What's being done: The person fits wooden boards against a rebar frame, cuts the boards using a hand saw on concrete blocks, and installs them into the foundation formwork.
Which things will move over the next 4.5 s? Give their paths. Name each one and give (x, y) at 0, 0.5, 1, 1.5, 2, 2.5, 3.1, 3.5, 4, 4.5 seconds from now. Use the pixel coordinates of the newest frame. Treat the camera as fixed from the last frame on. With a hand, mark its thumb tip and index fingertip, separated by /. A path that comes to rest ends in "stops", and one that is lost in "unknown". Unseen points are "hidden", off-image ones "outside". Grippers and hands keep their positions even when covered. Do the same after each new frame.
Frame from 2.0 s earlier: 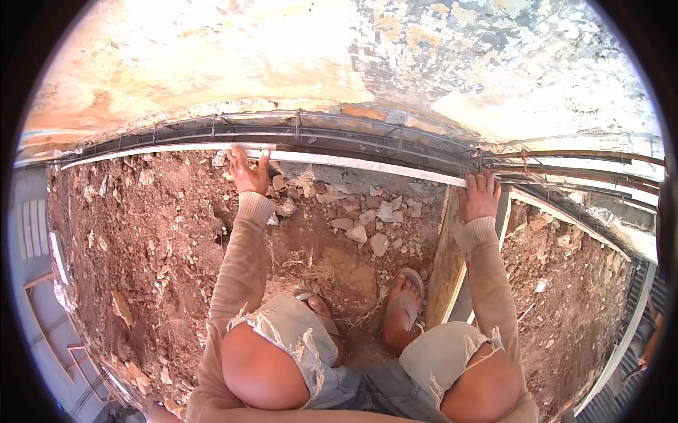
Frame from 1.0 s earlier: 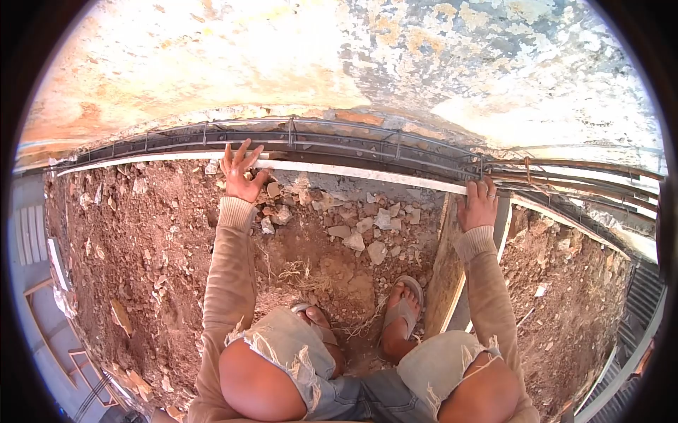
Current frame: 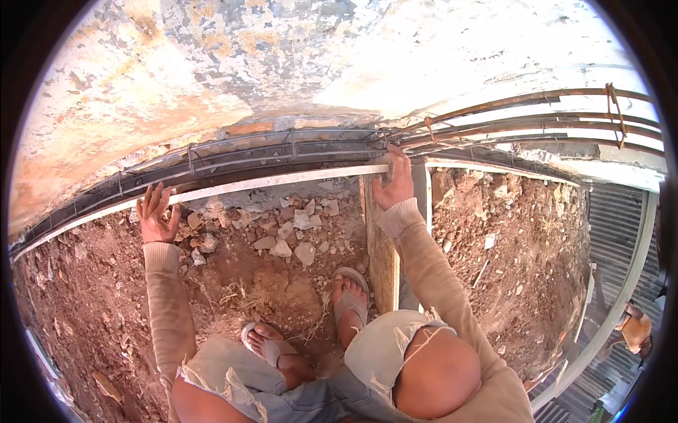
short pale wooden board: (278, 181) (276, 180) (267, 182) stops
right hand: (380, 177)/(387, 154) (381, 176)/(385, 162) (379, 175)/(383, 160) (379, 175)/(381, 159) (379, 174)/(381, 159) (378, 176)/(376, 162) stops

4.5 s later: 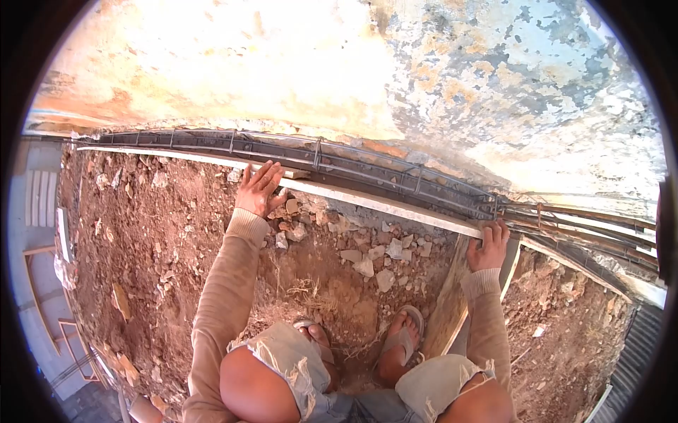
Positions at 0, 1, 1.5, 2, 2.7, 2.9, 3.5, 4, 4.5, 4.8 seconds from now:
short pale wooden board: (383, 205) (380, 205) (306, 303) hidden hidden hidden outside outside hidden outside
left hand: (283, 193)/(281, 169) (282, 194)/(281, 172) (145, 326)/(128, 288) unknown
right hand: (478, 240)/(482, 227) (476, 243)/(481, 226) (545, 278)/(560, 233) unknown

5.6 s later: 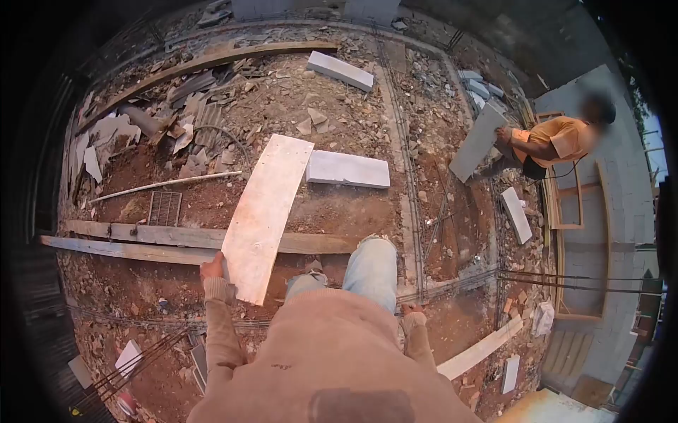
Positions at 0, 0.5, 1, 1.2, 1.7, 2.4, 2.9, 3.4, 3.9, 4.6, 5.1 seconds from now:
short pale wooden board: (265, 214) (321, 107) (394, 52) (392, 40) (391, 2) outside outside outside outside outside outside
left hand: (222, 252)/(213, 265) (279, 137)/(269, 148) (352, 57)/(338, 60) (356, 37)/(346, 41) outside/(350, 3) outside outside outside outside outside outside
right hand: (401, 304)/(403, 305) (424, 216)/(426, 221) (368, 50)/(368, 51) (363, 35)/(364, 35) outside/(366, 2) (385, 20)/(387, 22) (396, 0)/(399, 6) outside outside outside outside

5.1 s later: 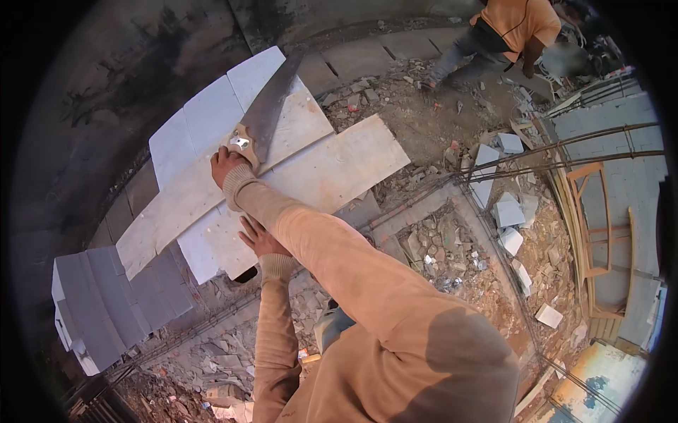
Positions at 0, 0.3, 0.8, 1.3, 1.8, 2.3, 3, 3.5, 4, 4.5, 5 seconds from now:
hand saw with wooden handle: (260, 118) (294, 101) (401, 170) (384, 189) (385, 191) (387, 193) (383, 179) (384, 184) (392, 193) (378, 146) (388, 164)
left hand: (290, 229)/(262, 210) (303, 236)/(257, 201) (366, 178)/(346, 144) (358, 162)/(336, 139) unknown
right hand: (219, 171)/(220, 156) (290, 137)/(306, 120) (427, 225)/(430, 228) (405, 238)/(413, 239) (407, 238)/(415, 241) (407, 238)/(416, 240) (404, 227)/(412, 231) (403, 231)/(413, 235) (412, 240)/(421, 245) (402, 185)/(408, 194) (413, 206)/(418, 215)

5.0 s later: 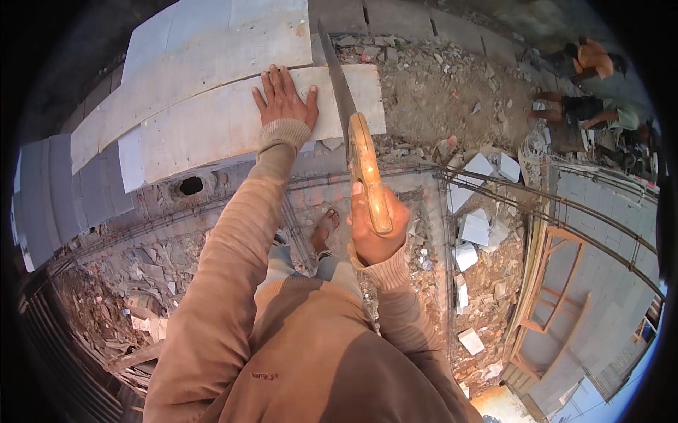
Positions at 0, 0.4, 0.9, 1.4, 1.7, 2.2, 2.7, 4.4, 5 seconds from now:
hand saw with wooden handle: (353, 122) (343, 68) (352, 147) (325, 29) (364, 117) (339, 56) (329, 35) (373, 155) (350, 79)
left hand: (315, 89)/(280, 66) (272, 68)/(228, 78) unknown
right hand: (354, 184)/(357, 197) (324, 106)/(331, 114) (353, 241)/(354, 243) (318, 68)/(323, 77) (373, 217)/(373, 212) (336, 106)/(341, 111) (326, 70)/(331, 78) (402, 280)/(398, 277) (339, 142)/(349, 144)

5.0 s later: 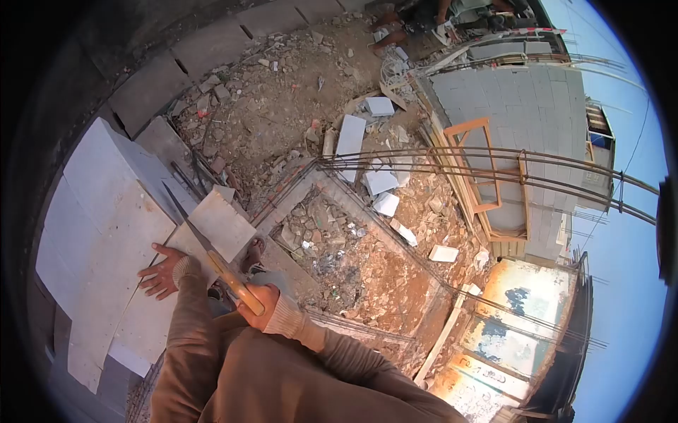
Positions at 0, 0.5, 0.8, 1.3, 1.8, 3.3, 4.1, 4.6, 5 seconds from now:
short pale wooden board: (178, 273) (176, 274) (179, 281) hidden hidden hidden hidden hidden (171, 297)
hand saw with wooden handle: (212, 254) (184, 222) (267, 310) (206, 247) (193, 230) (200, 237) (234, 275) (208, 247) (259, 291)
right hand: (241, 305)/(245, 297) (199, 263)/(207, 257) (306, 364)/(306, 356) (232, 301)/(237, 293) (214, 274)/(220, 269) (222, 282)/(228, 275) (266, 314)/(268, 311) (241, 291)/(247, 291) (298, 336)/(300, 331)

